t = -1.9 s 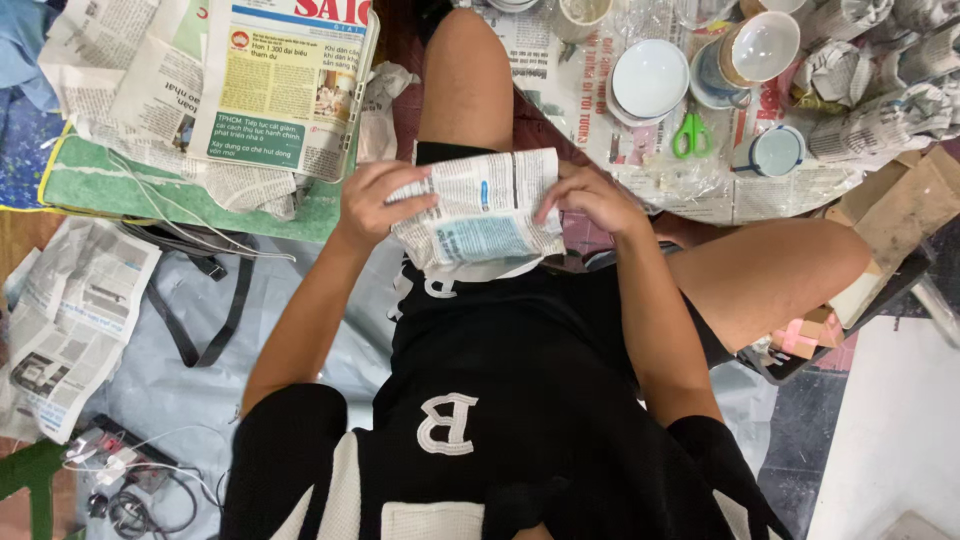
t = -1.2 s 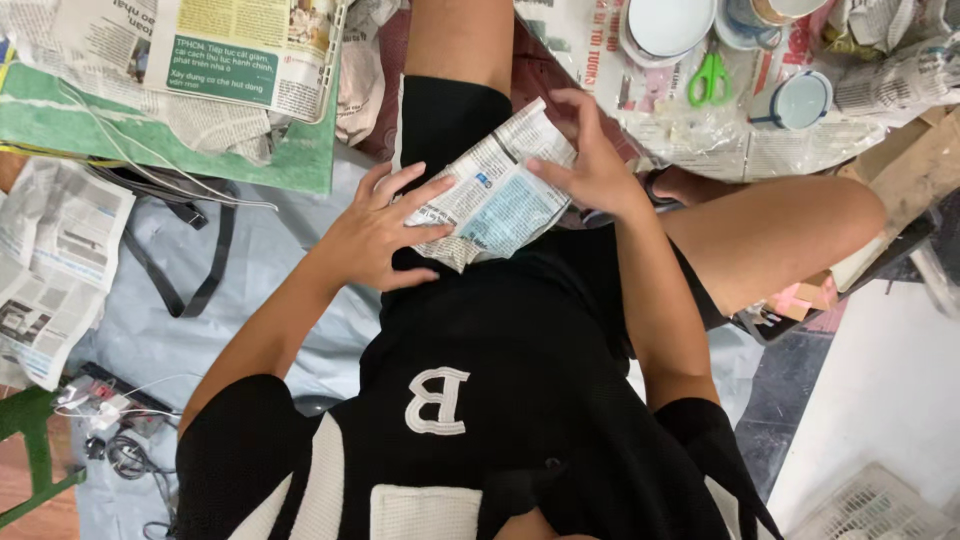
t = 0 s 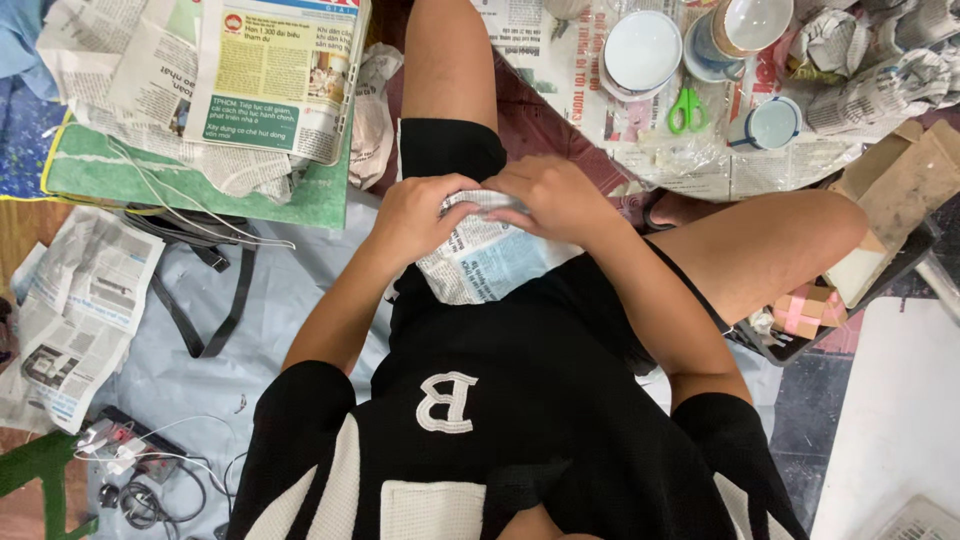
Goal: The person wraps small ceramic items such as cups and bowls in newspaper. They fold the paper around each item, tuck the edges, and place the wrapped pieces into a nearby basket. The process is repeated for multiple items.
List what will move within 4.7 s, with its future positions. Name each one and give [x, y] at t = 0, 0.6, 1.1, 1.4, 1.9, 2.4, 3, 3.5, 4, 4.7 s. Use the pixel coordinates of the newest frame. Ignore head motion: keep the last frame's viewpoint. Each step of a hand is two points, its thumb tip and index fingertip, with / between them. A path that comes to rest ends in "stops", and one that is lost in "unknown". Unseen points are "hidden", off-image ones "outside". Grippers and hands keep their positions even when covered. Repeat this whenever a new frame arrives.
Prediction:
folded newspaper piece with light blue panel: [489, 251] [534, 235] [542, 183] [559, 171] [580, 153] [569, 184] [605, 136] [567, 182] [574, 179] [585, 182]
left hand: [477, 208]/[477, 191] [498, 183]/[498, 170] [506, 132]/[497, 108] [530, 155]/[521, 112] [558, 157]/[555, 139] [543, 157]/[538, 155] [531, 130]/[550, 96] [566, 177]/[564, 165] [563, 178]/[550, 175] [560, 188]/[553, 163]
right hand: [492, 211]/[494, 188] [527, 208]/[530, 180] [573, 163]/[577, 149] [593, 153]/[601, 141] [616, 150]/[622, 135] [602, 175]/[608, 162] [619, 149]/[684, 89] [589, 168]/[596, 154] [602, 154]/[621, 156] [624, 149]/[631, 138]

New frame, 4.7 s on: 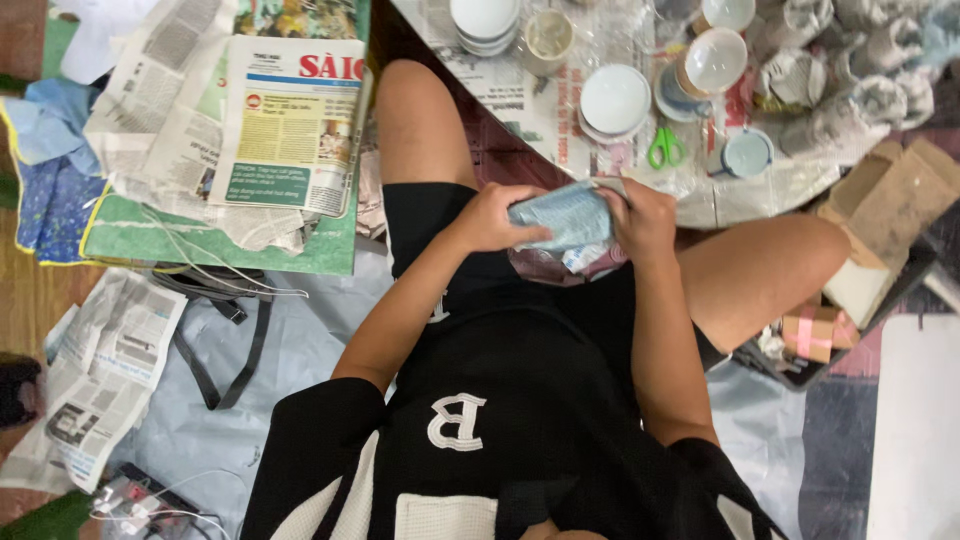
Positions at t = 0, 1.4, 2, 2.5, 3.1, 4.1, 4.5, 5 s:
crumpled newspaper wrapper with blue stripe: [852, 116] [852, 116] [852, 116] [852, 116] [852, 116] [932, 84] [648, 96] [626, 126]
right hand: [599, 189]/[604, 179] [409, 124]/[392, 67] [392, 152]/[371, 98] [498, 136]/[481, 97] [776, 142]/[788, 116] [873, 118]/[912, 109] [649, 142]/[657, 101] [629, 143]/[650, 115]

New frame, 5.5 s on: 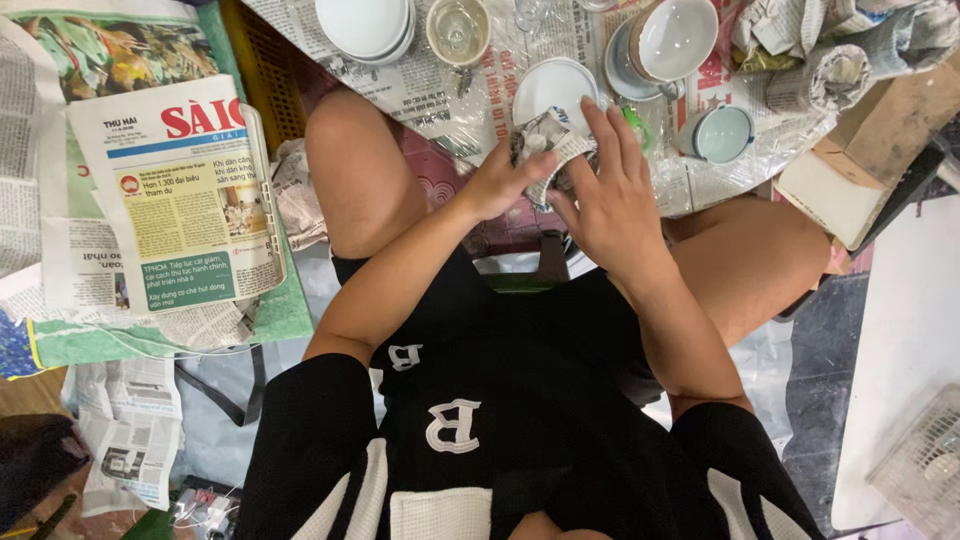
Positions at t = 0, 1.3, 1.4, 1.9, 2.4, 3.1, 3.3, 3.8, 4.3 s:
crumpled newspaper wrapper with blue stripe: [550, 153] [572, 199] [583, 186] [580, 116] [610, 221] [609, 236] [588, 243] [496, 213] [457, 151]
small pale ceramic cup: hidden hidden hidden hidden [498, 133] [443, 100] [459, 102] [465, 89] hidden
left hand: [550, 159]/[562, 128] [528, 148]/[574, 156] [521, 141]/[571, 150] [492, 111]/[543, 94] [446, 78]/[525, 96] [475, 127]/[428, 61] [486, 132]/[447, 62] [487, 107]/[451, 55] [372, 212]/[392, 168]
right hand: [551, 200]/[566, 152] [640, 262]/[644, 217] [651, 260]/[648, 216] [623, 169]/[641, 154] [749, 238]/[753, 207] [759, 176]/[745, 160] [709, 189]/[711, 164] [585, 207]/[612, 191] [534, 184]/[566, 167]

